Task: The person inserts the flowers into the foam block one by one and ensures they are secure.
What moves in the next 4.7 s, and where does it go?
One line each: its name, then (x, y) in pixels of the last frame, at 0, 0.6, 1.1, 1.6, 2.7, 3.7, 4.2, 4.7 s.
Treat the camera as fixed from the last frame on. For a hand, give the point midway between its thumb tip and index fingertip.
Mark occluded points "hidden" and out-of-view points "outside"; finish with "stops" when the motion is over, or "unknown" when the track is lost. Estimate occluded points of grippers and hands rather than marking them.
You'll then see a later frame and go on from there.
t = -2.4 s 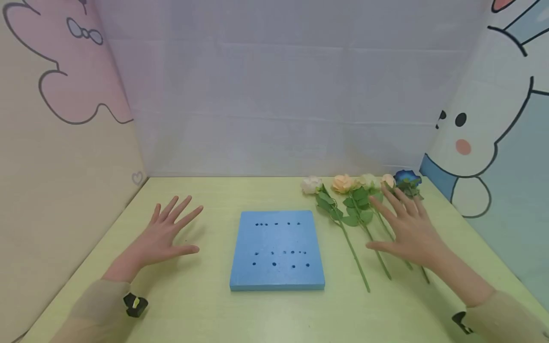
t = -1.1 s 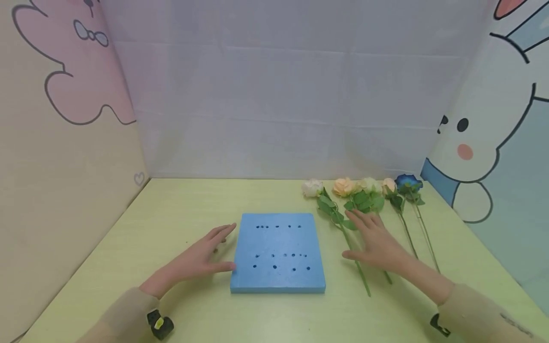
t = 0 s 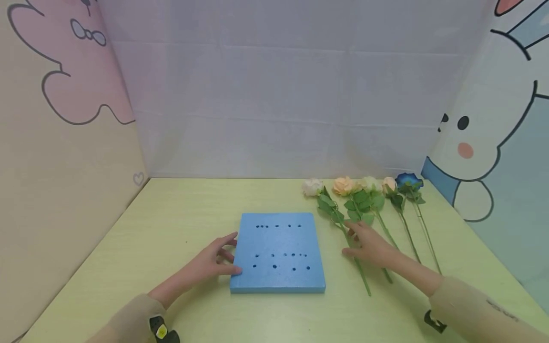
pale pink rose: (336, 216) (336, 216) (336, 215) (334, 213) (329, 189) (320, 160) (304, 153) (288, 149)
right hand: (341, 237) (342, 236) (343, 233) (340, 232) (335, 212) (316, 189) (297, 181) (277, 179)

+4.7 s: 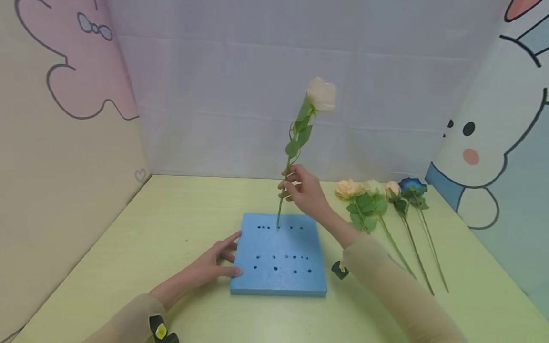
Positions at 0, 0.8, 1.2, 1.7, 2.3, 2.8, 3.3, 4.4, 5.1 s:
pale pink rose: (293, 150) (272, 146) (266, 150) (265, 152) (264, 156) stops
right hand: (281, 179) (262, 183) (259, 188) (257, 189) (256, 193) stops

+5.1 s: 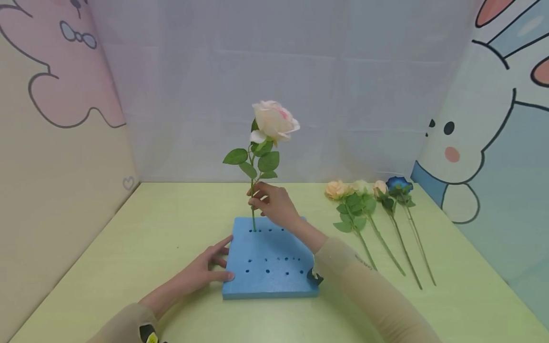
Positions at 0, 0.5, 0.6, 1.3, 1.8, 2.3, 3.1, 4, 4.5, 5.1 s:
peach orange rose: (352, 219) (352, 219) (352, 219) (352, 219) (352, 219) (352, 219) (352, 219) (352, 218) (348, 218) (339, 211)
right hand: (247, 200) (249, 200) (251, 200) (277, 199) (304, 202) (332, 206) (356, 225) (358, 238) (354, 238) (345, 227)

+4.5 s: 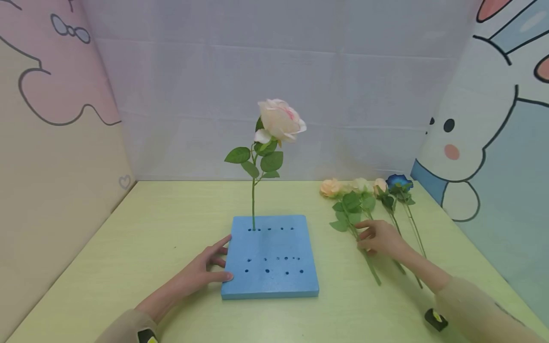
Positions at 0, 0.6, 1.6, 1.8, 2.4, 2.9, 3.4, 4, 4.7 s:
peach orange rose: (348, 218) (340, 211) (323, 184) (318, 178) (306, 164) (300, 160) (297, 163) (296, 168) (294, 167)
right hand: (354, 237) (345, 226) (327, 204) (321, 200) (301, 190) (295, 189) (292, 196) (290, 205) (290, 205)

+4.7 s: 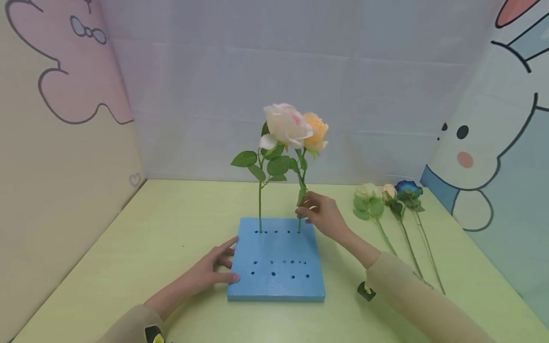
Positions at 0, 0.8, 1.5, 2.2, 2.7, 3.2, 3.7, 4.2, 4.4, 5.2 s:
right hand: (297, 208) (300, 209) (301, 211) (300, 211) (300, 212) (305, 209) (320, 206) (347, 205) (359, 206) (373, 223)

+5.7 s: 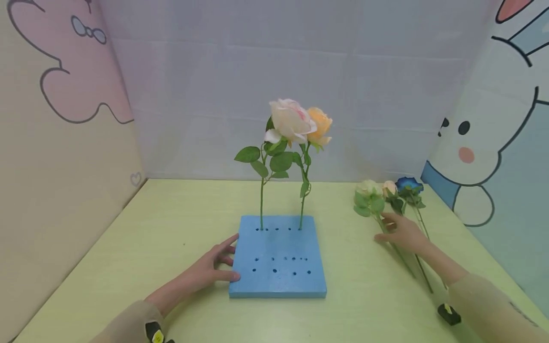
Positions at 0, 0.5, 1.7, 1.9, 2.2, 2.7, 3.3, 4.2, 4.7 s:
pale yellow rose: (378, 218) (374, 220) (366, 180) (365, 177) (370, 172) (361, 169) (333, 183) (287, 189) (271, 189)
right hand: (376, 226) (375, 228) (365, 194) (363, 192) (362, 189) (350, 186) (322, 197) (278, 213) (263, 215)

